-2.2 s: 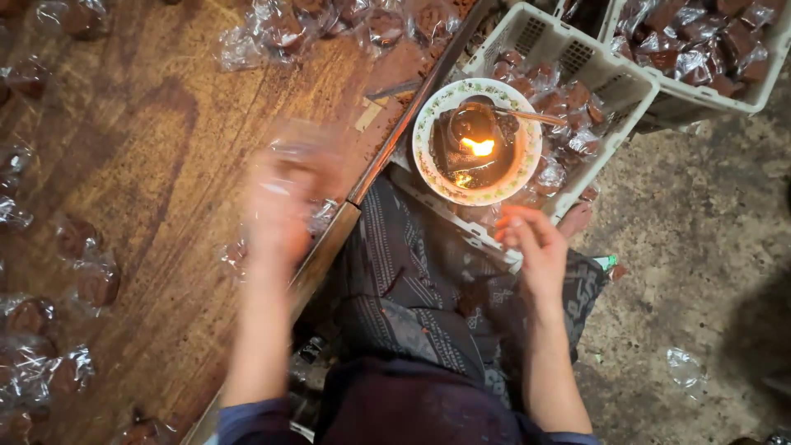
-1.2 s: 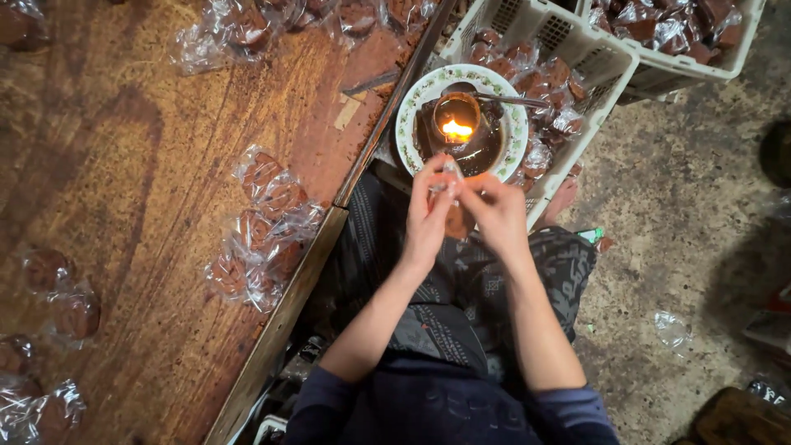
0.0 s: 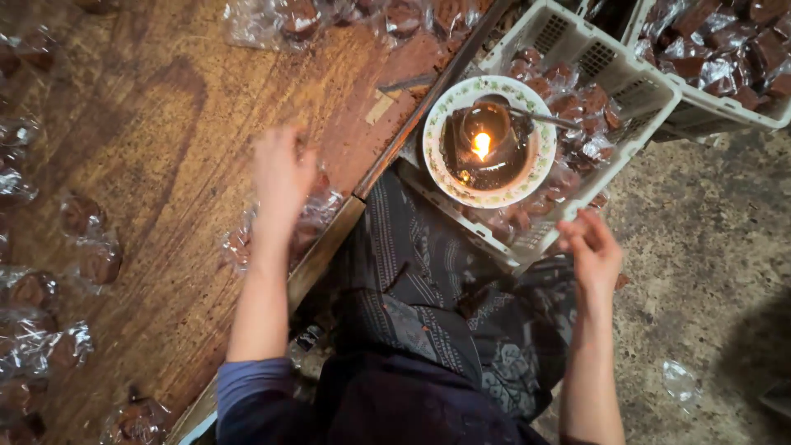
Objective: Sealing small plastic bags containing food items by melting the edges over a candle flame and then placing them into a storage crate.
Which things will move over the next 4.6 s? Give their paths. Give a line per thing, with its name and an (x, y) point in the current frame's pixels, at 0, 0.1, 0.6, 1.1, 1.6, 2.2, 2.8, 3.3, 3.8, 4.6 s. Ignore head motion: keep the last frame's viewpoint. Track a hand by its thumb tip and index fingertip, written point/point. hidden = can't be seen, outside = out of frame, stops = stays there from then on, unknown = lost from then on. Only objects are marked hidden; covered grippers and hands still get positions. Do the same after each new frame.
round brown cake in clear bag: (292, 153) (290, 150) (365, 182) (488, 238) (485, 269) (466, 311) (456, 289) (458, 282) (476, 217) (496, 227)
left hand: (313, 154)/(303, 131) (302, 164)/(287, 135) (391, 188)/(370, 165) (493, 255)/(486, 221) (481, 272)/(477, 267) (488, 312)/(494, 298) (465, 264)/(465, 263) (443, 234)/(452, 266) (481, 196)/(464, 173) (483, 226)/(492, 240)
right hand: (572, 238)/(579, 211) (554, 248)/(553, 227) (475, 262)/(476, 243) (501, 245)/(493, 217) (492, 240)/(507, 228) (476, 268)/(469, 277) (478, 275)/(487, 235) (469, 248)/(486, 259) (483, 192)/(480, 198) (491, 202)/(509, 207)

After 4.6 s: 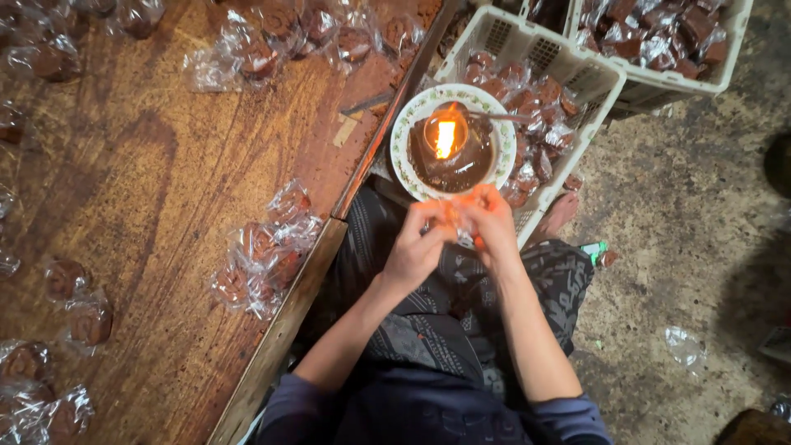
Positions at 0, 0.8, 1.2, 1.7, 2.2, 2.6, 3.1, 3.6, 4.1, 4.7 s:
round brown cake in clear bag: (289, 204) (295, 213) (341, 197) (437, 230) (446, 224) (443, 238) (445, 256) (440, 225) (434, 195) (488, 244)
left hand: (447, 224)/(457, 236) (303, 240)/(297, 205) (366, 200)/(341, 179) (441, 224)/(430, 210) (437, 225)/(440, 217) (441, 227)/(440, 228) (431, 214)/(432, 239) (432, 194)/(419, 177) (448, 208)/(436, 186) (406, 219)/(397, 210)
right hand: (454, 200)/(473, 202) (514, 234)/(509, 218) (454, 243)/(453, 228) (482, 205)/(481, 189) (448, 228)/(454, 206) (456, 218)/(460, 220) (445, 220)/(453, 232) (442, 210)/(442, 212) (440, 180)/(449, 184) (470, 231)/(483, 218)

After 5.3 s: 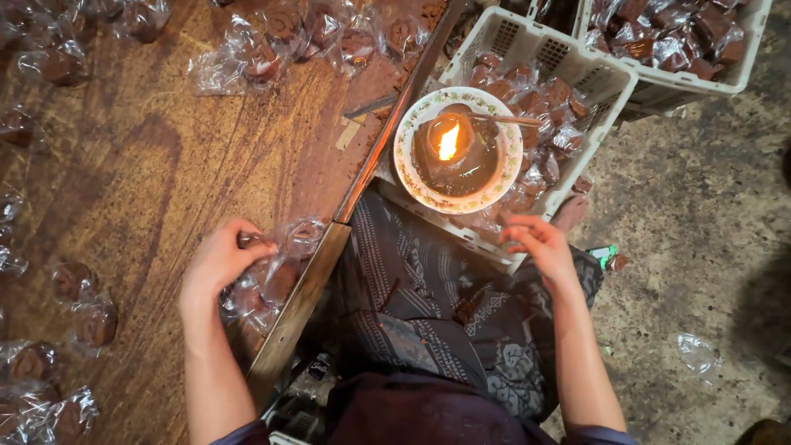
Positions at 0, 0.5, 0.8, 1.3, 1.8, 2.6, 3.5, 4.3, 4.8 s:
round brown cake in clear bag: (253, 242) (458, 236) (448, 246) (525, 311) hidden hidden hidden hidden (460, 335)
left hand: (273, 254)/(260, 238) (443, 250)/(394, 184) (467, 262)/(461, 230) (403, 219)/(411, 208) (475, 268)/(484, 258) (534, 305)/(539, 287) (576, 325)/(562, 298) (462, 207)/(436, 197) (355, 163)/(359, 178)
right hand: (513, 232)/(511, 218) (452, 249)/(460, 209) (477, 232)/(481, 214) (522, 262)/(519, 248) (470, 257)/(475, 268) (487, 287)/(492, 296) (494, 307)/(500, 317) (457, 275)/(464, 285) (448, 287)/(452, 298)

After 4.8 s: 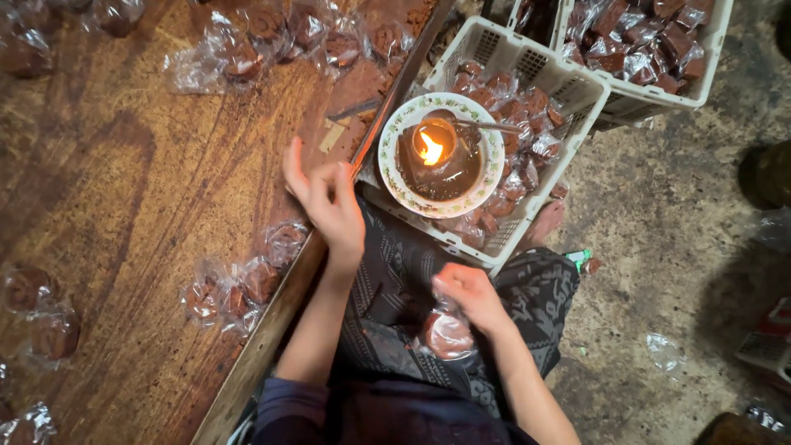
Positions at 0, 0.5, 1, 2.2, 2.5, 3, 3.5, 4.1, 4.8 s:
round brown cake in clear bag: (447, 331) (436, 268) (436, 234) (460, 244) (495, 267) hidden hidden hidden hidden
round brown cake in clear bag: (200, 299) (200, 299) (200, 299) (200, 299) (200, 299) (200, 299) (209, 294) (270, 226) (303, 202)
round brown cake in clear bag: (235, 302) (235, 302) (235, 302) (235, 302) (235, 302) (235, 302) (247, 301) (297, 216) (309, 209)
round brown cake in clear bag: (258, 279) (258, 279) (258, 279) (258, 279) (258, 279) (258, 279) (258, 279) (312, 188) (331, 166)
round brown cake in clear bag: (284, 242) (284, 242) (284, 242) (284, 242) (284, 242) (284, 242) (284, 242) (321, 160) (341, 125)
left hand: (342, 162)/(345, 176) (454, 248)/(451, 243) (434, 205)/(437, 209) (450, 247)/(457, 252) (475, 301)/(485, 278) (324, 232)/(331, 239) (226, 267)/(197, 266) (243, 220)/(235, 208) (339, 206)/(321, 192)
right hand: (434, 285)/(438, 297) (476, 213)/(488, 183) (428, 231)/(426, 219) (469, 214)/(471, 222) (499, 254)/(499, 242) (497, 245)/(491, 238) (517, 232)/(513, 227) (490, 230)/(485, 229) (451, 257)/(448, 251)

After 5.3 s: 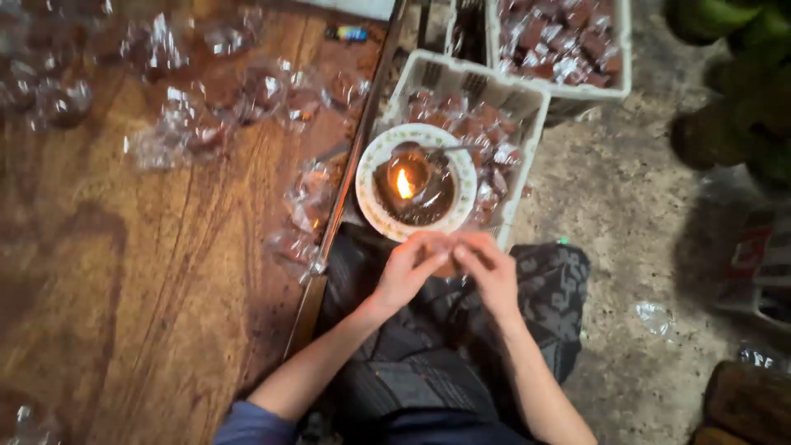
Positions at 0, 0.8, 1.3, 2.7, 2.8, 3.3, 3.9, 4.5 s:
round brown cake in clear bag: (447, 258) (435, 253) (425, 230) hidden hidden hidden hidden hidden
round brown cake in clear bag: (316, 180) (316, 180) (316, 180) (260, 187) (259, 187) (409, 265) (470, 300) (448, 287)
left hand: (448, 259)/(442, 253) (444, 234)/(419, 204) (438, 234)/(428, 227) (292, 171)/(298, 173) (282, 167)/(291, 168) (413, 235)/(417, 230) (486, 311)/(479, 262) (481, 297)/(478, 287)
right hand: (454, 252)/(454, 243) (441, 231)/(446, 246) (445, 224)/(453, 236) (442, 306)/(435, 293) (437, 313)/(429, 299) (466, 316)/(468, 255) (503, 270)/(508, 242) (452, 272)/(462, 266)

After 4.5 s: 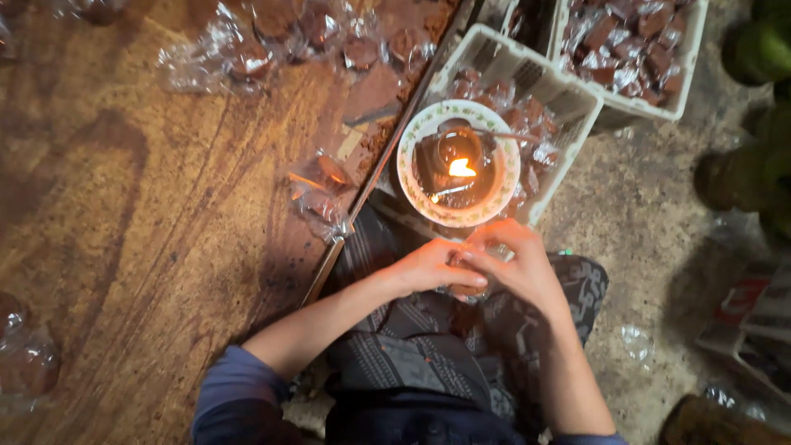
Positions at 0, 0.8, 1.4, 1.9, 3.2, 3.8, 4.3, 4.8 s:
round brown cake in clear bag: (331, 174) (331, 174) (331, 174) (331, 174) (393, 222) (448, 259) (434, 262) (430, 255)
round brown cake in clear bag: (467, 274) (466, 269) (444, 245) (459, 216) hidden hidden hidden hidden
left hand: (485, 286)/(481, 275) (474, 256)/(478, 248) (440, 218)/(438, 233) (467, 233)/(457, 206) (399, 206)/(381, 226) (448, 232)/(446, 244) (422, 224)/(420, 243) (408, 217)/(416, 252)
right hand: (462, 258)/(474, 253) (499, 222)/(519, 182) (434, 249)/(434, 240) (460, 189)/(465, 200) (430, 273)/(446, 226) (457, 249)/(456, 244) (441, 257)/(450, 235) (439, 250)/(451, 247)

